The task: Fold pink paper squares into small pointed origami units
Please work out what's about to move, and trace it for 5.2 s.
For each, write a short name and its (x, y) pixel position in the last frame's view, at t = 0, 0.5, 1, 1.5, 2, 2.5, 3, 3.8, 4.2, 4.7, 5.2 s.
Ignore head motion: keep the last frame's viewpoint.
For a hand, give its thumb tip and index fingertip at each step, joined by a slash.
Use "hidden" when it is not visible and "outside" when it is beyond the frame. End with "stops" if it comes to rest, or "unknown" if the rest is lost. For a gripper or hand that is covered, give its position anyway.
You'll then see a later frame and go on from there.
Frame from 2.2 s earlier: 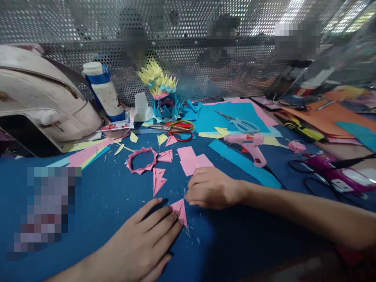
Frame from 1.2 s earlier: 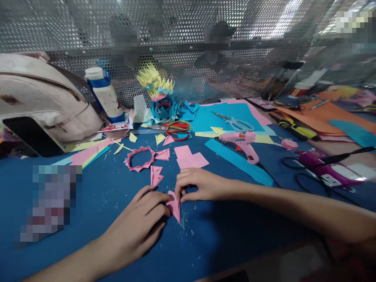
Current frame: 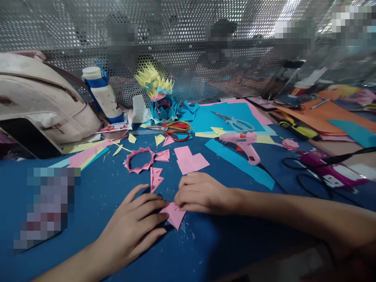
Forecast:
left hand: (164, 225)/(171, 217) (166, 225)/(173, 215) (168, 243)/(178, 224) (172, 246)/(183, 220) (171, 249)/(183, 221) (170, 246)/(182, 222) (168, 248)/(181, 226) (165, 260)/(179, 233) (170, 277)/(182, 222) (164, 276)/(181, 228) (165, 276)/(180, 228)
right hand: (179, 209)/(177, 206) (186, 217)/(184, 206) (183, 213)/(183, 212) (181, 208)/(181, 208) (180, 208)/(180, 209) (179, 206)/(180, 207) (178, 207)/(180, 207) (179, 207)/(181, 207) (179, 207)/(180, 207) (179, 207)/(180, 207) (191, 232)/(184, 226)

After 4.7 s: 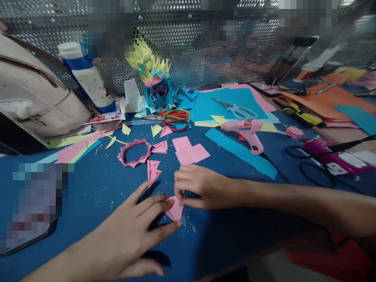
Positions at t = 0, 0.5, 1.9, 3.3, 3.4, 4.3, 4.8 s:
pink folded paper triangle: (175, 209) (175, 208) (174, 209) (174, 207) (174, 208) (177, 235) (175, 197)
left hand: (165, 272)/(181, 223) (166, 272)/(181, 223) (167, 265)/(180, 221) (167, 269)/(179, 223) (169, 259)/(178, 223) (171, 217)/(178, 228) (154, 215)/(175, 208)
right hand: (179, 201)/(180, 201) (192, 227)/(185, 220) (179, 206)/(177, 200) (188, 201)/(182, 196) (188, 200)/(184, 197) (175, 220)/(171, 212) (183, 191)/(185, 192)

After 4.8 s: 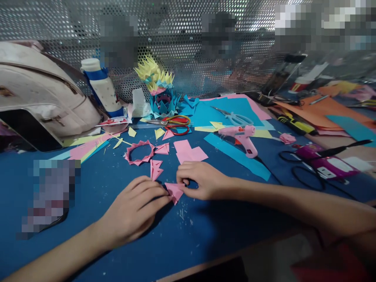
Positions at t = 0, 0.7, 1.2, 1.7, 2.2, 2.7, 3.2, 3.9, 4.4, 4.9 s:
pink folded paper triangle: (175, 191) (176, 190) (175, 190) (175, 190) (175, 190) (175, 191) (176, 191) (176, 192) (181, 186) (176, 195)
red-handled scissors: (171, 121) (171, 121) (171, 121) (171, 121) (171, 121) (172, 119) (172, 111) (90, 150) hidden hidden
left hand: (156, 205)/(174, 200) (170, 217)/(175, 195) (168, 214)/(173, 194) (167, 216)/(174, 194) (165, 217)/(174, 197) (164, 217)/(174, 198) (164, 217)/(175, 197) (162, 215)/(176, 198) (154, 216)/(162, 209) (159, 212)/(174, 199)
right hand: (182, 187)/(184, 188) (180, 184)/(184, 185) (180, 184)/(184, 184) (179, 185)/(183, 185) (178, 122)/(180, 117) (176, 123)/(177, 118) (176, 117)/(183, 115) (93, 154)/(98, 159) unknown

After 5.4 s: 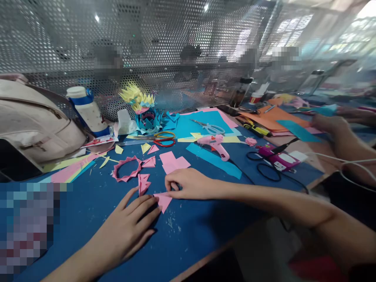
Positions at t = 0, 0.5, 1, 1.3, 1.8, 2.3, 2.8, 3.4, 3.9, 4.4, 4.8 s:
left hand: (153, 223)/(164, 210) (158, 227)/(164, 202) (162, 233)/(164, 202) (163, 233)/(163, 202) (164, 231)/(163, 202) (159, 233)/(163, 203) (152, 213)/(160, 202) (156, 191)/(156, 196) (153, 194)/(151, 202) (157, 194)/(156, 197) (156, 192)/(157, 197)
right hand: (167, 194)/(170, 192) (168, 188)/(166, 189) (166, 188)/(166, 191) (168, 188)/(167, 190) (169, 187)/(167, 190) (169, 191)/(173, 191) (162, 193)/(166, 191) (163, 190)/(164, 191) (165, 191)/(164, 193) (163, 193)/(163, 194) (164, 195)/(164, 197)

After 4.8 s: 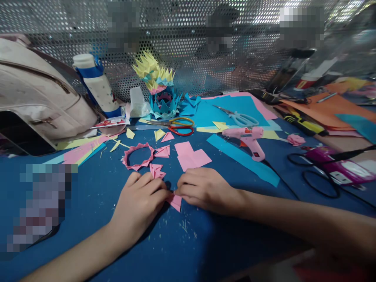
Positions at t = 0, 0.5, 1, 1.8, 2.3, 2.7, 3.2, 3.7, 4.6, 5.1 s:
pink folded paper triangle: (175, 202) (176, 200) (174, 200) (175, 200) (182, 186) (178, 186) (174, 185) (168, 164) hidden hidden
left hand: (171, 191)/(171, 195) (161, 208)/(170, 197) (171, 223)/(175, 209) (165, 216)/(174, 206) (179, 195)/(178, 196) (186, 191)/(186, 179) (179, 180)/(179, 171) (176, 156)/(176, 148) (196, 156)/(195, 147) (196, 155)/(194, 148)
right hand: (180, 194)/(179, 195) (186, 197)/(183, 196) (185, 198)/(182, 195) (185, 195)/(185, 195) (196, 159)/(190, 156) (199, 162)/(196, 156) (200, 162)/(198, 155) (200, 162)/(199, 155) (199, 162)/(202, 155) (197, 163)/(201, 157)

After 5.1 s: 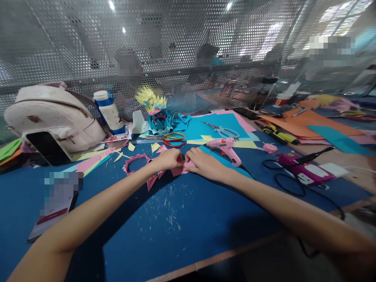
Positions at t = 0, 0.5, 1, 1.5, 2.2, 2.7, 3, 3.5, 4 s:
pink paper square: (189, 165) (187, 162) (173, 182) (164, 192) (163, 188) (166, 195) (166, 194) (164, 195) (170, 197)
right hand: (184, 168)/(188, 164) (183, 165)/(187, 163) (173, 175)/(180, 179) (172, 184)/(189, 188) (171, 186)/(171, 187) (172, 190)/(173, 191) (172, 189)/(174, 191) (171, 192)/(173, 192) (171, 192)/(171, 191)

